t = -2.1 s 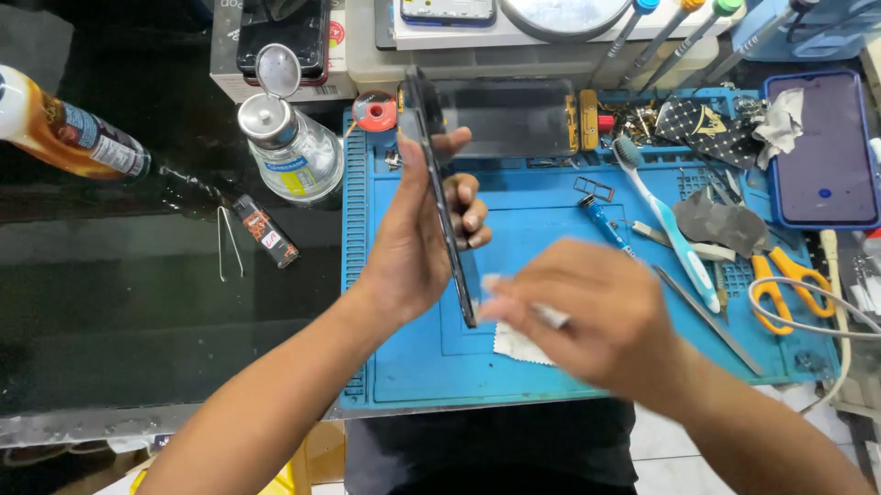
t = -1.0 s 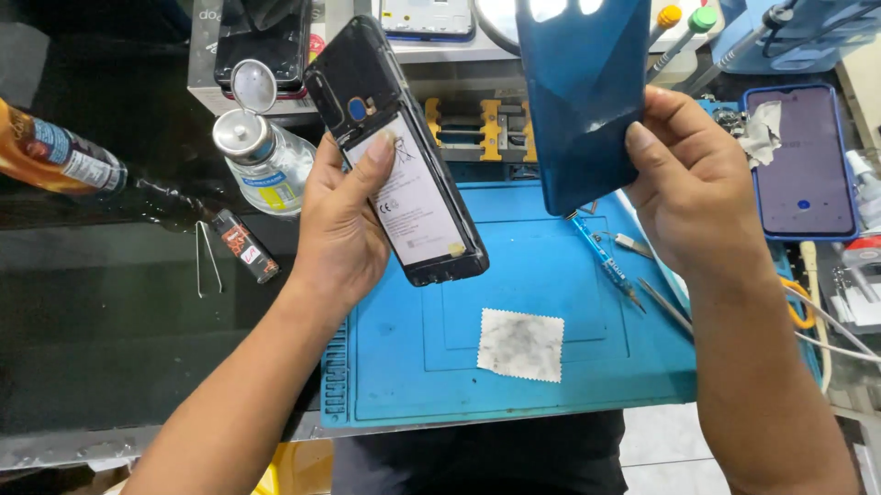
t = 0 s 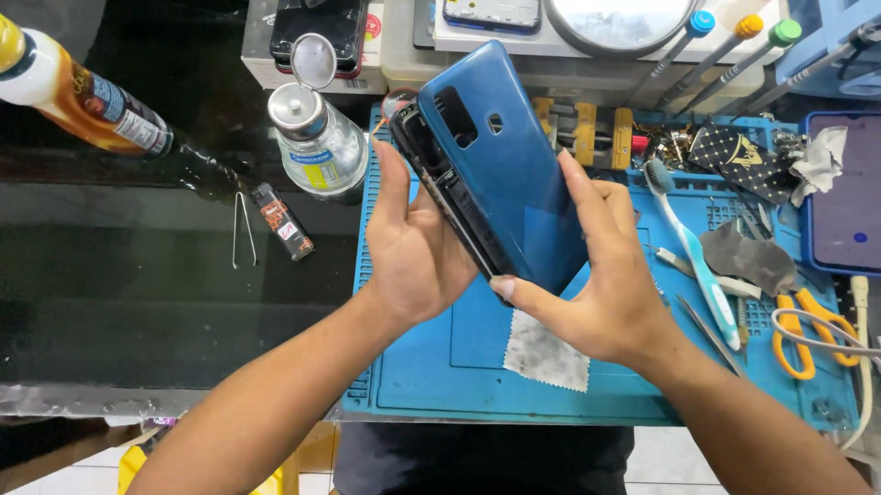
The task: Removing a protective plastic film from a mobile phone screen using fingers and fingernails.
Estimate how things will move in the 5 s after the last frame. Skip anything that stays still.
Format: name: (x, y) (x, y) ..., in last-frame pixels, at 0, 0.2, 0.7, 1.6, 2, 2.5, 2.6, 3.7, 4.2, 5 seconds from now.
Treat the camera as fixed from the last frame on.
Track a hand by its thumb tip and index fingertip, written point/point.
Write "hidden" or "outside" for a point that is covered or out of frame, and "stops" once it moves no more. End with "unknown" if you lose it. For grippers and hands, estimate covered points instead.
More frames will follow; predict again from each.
black smartphone body: (454, 206) (452, 201) (457, 215) (473, 193) (472, 184) (449, 207) (448, 209) (505, 211) (517, 196) (503, 193)
blue phone back cover: (507, 172) (493, 178) (477, 188) (519, 157) (554, 146) (483, 180) (471, 182) (510, 190) (521, 182) (506, 179)
left hand: (381, 152)/(499, 131) (383, 152)/(509, 134) (397, 150)/(498, 138) (389, 141)/(512, 145) (422, 138)/(518, 125) (381, 148)/(499, 126) (383, 151)/(492, 132) (500, 195)/(476, 133) (507, 177)/(455, 124) (489, 170)/(432, 105)
right hand: (503, 285)/(565, 152) (498, 288)/(553, 160) (486, 296)/(526, 171) (558, 267)/(544, 177) (607, 252)/(565, 180) (504, 293)/(520, 193) (493, 294)/(510, 197) (560, 269)/(559, 202) (577, 258)/(576, 182) (625, 203)/(601, 183)

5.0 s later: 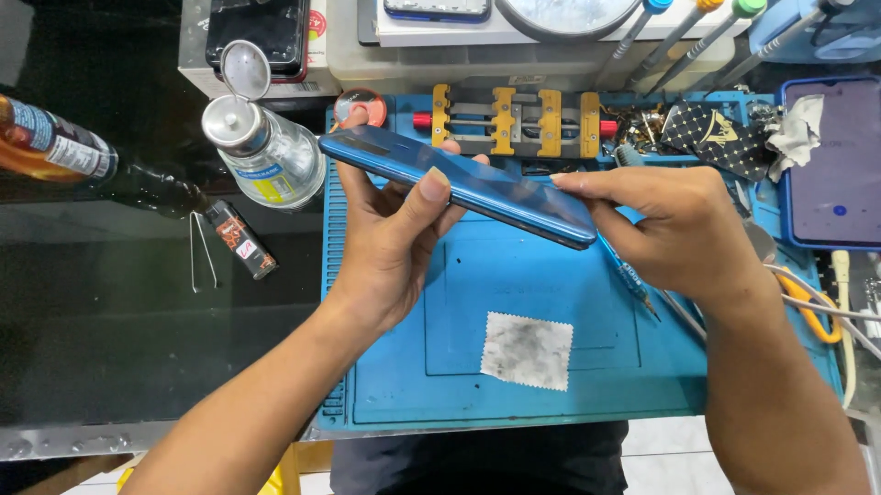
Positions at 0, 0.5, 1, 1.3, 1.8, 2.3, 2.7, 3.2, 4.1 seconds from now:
black smartphone body: (458, 199) (423, 184) (429, 188) (429, 188) (428, 186) (430, 189) (431, 190) (436, 194) (495, 212)
blue phone back cover: (461, 184) (426, 169) (432, 173) (432, 173) (431, 172) (434, 174) (434, 176) (440, 180) (496, 201)
left hand: (437, 180)/(378, 109) (374, 161)/(349, 90) (385, 164)/(359, 94) (389, 165)/(358, 91) (395, 168)/(355, 89) (397, 170)/(356, 89) (400, 170)/(359, 92) (408, 173)/(370, 95) (459, 200)/(400, 141)
right hand: (591, 199)/(564, 179) (582, 184)/(574, 173) (526, 248)/(522, 230) (549, 226)/(552, 237) (675, 163)/(670, 151) (692, 129)/(699, 99) (729, 90)/(708, 153) (656, 117)/(685, 148) (537, 232)/(540, 206)

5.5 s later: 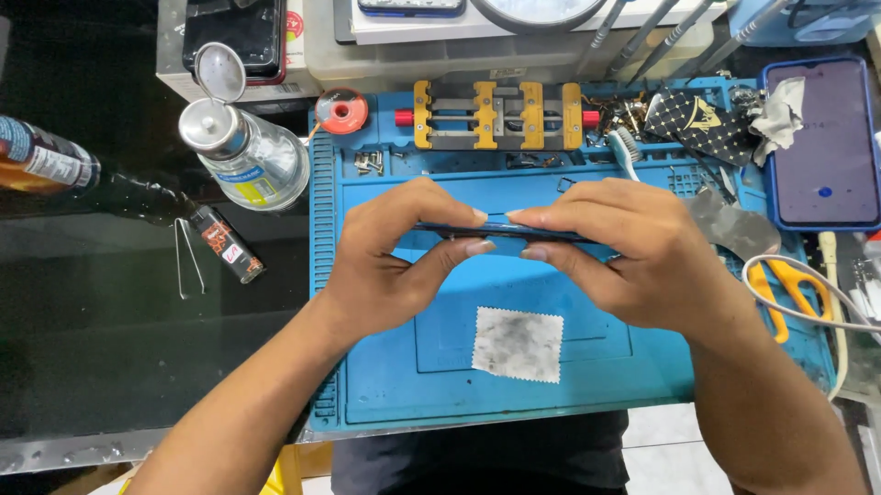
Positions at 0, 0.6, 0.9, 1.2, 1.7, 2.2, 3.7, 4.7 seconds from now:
black smartphone body: (498, 234) (509, 241) (511, 247) (510, 245) (503, 248) (507, 199) (421, 203) (438, 228)
blue phone back cover: (498, 227) (509, 234) (511, 230) (510, 230) (503, 243) (507, 191) (427, 183) (479, 159)
left hand: (486, 245)/(479, 222) (486, 246)/(477, 221) (487, 243)/(475, 217) (485, 241)/(471, 220) (489, 256)/(478, 239) (438, 200)/(322, 109) (460, 210)/(310, 89) (483, 243)/(321, 93)
right hand: (529, 252)/(521, 219) (571, 249)/(534, 234) (561, 249)/(545, 225) (556, 248)/(544, 227) (521, 265)/(525, 239) (556, 216)/(578, 193) (562, 242)/(521, 217) (614, 216)/(581, 173)

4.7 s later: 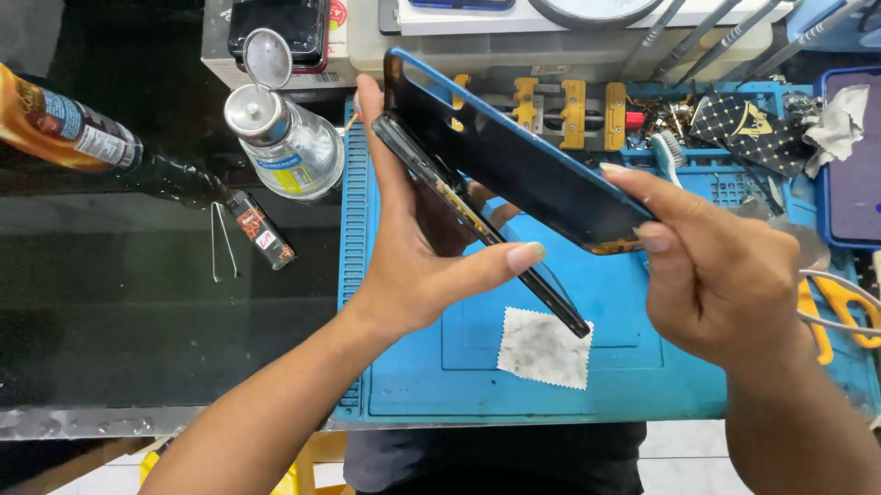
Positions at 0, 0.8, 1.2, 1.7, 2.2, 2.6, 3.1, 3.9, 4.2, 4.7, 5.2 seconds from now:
black smartphone body: (479, 227) (471, 238) (469, 237) (517, 274) (526, 283) (503, 228) (496, 219) (489, 219) (490, 222) (513, 207) (531, 227)
blue phone back cover: (520, 158) (548, 145) (540, 126) (582, 167) (594, 186) (551, 167) (504, 195) (493, 212) (494, 216) (520, 186) (531, 216)
left hand: (526, 245)/(366, 84) (506, 268)/(367, 83) (511, 260)/(365, 86) (566, 347)/(481, 133) (569, 361)/(500, 148) (544, 248)/(420, 104) (542, 258)/(403, 102) (529, 265)/(391, 90) (527, 257)/(397, 98) (500, 205)/(396, 102) (507, 225)/(488, 210)
right hand: (661, 223)/(627, 177) (689, 156)/(649, 131) (695, 161)/(665, 127) (655, 150)/(653, 144) (661, 149)/(652, 149) (630, 185)/(637, 155) (566, 267)/(557, 211) (548, 286)/(538, 236) (523, 312)/(531, 243) (568, 237)/(568, 196) (592, 240)/(586, 206)

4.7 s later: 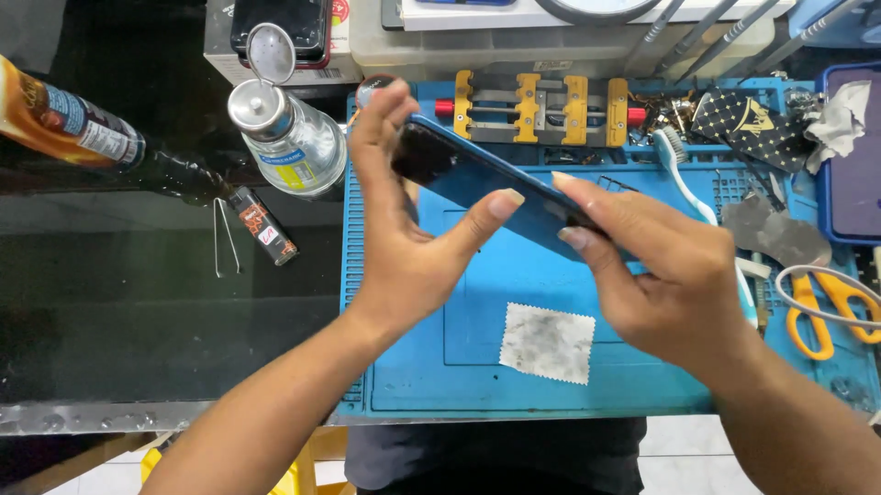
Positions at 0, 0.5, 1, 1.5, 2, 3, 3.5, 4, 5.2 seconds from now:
black smartphone body: (516, 199) (534, 219) (546, 193) (551, 151) (632, 149) (550, 208) (553, 220) (540, 197) (542, 159)
blue phone back cover: (523, 179) (534, 208) (547, 156) (550, 103) (675, 17) (550, 193) (553, 209) (543, 175) (542, 116)
left hand: (504, 197)/(400, 94) (511, 217)/(491, 201) (457, 169)/(429, 152) (438, 154)/(414, 145) (539, 245)/(520, 219) (470, 182)/(463, 163) (489, 201)/(483, 185) (429, 158)/(423, 141) (380, 125)/(389, 103)
right hand: (570, 230)/(571, 189) (594, 233)/(589, 199) (683, 187)/(698, 141) (672, 178)/(668, 161) (670, 194)/(658, 168) (598, 222)/(609, 185) (585, 234)/(604, 208) (623, 212)/(647, 181) (637, 199)/(652, 187)

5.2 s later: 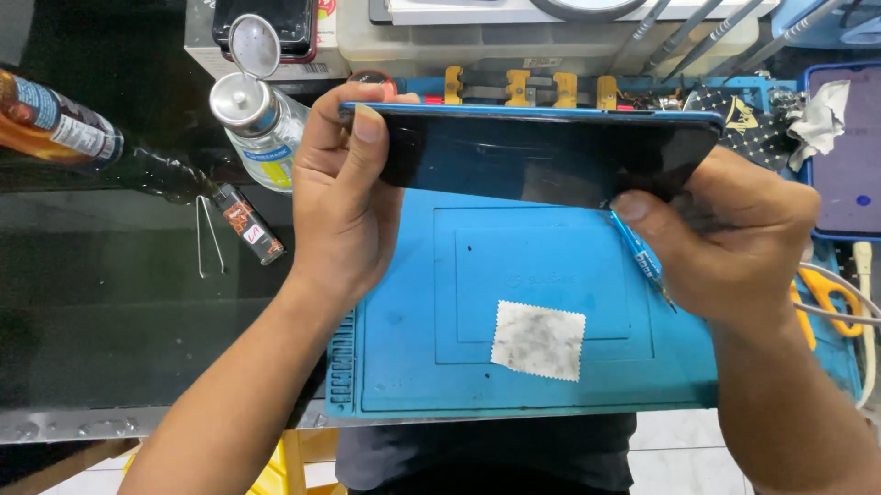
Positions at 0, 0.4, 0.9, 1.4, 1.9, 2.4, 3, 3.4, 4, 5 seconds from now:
black smartphone body: (530, 157) (519, 181) (451, 189) (459, 200) (462, 205) (458, 205) (463, 211) (464, 215) (463, 218) (450, 197)
blue phone back cover: (530, 113) (522, 135) hidden hidden hidden hidden hidden hidden hidden hidden
left hand: (365, 122)/(375, 99) (402, 128)/(403, 110) (400, 132)/(404, 68) (429, 153)/(440, 86) (439, 159)/(448, 98) (431, 150)/(444, 96) (447, 162)/(455, 107) (448, 164)/(456, 110) (449, 167)/(456, 118) (422, 161)/(416, 93)
right hand: (625, 197)/(639, 185) (639, 172)/(637, 147) (556, 235)/(539, 193) (559, 234)/(548, 205) (555, 234)/(550, 214) (564, 235)/(551, 212) (556, 230)/(551, 219) (552, 233)/(547, 225) (543, 238)/(539, 230) (536, 207)/(547, 202)

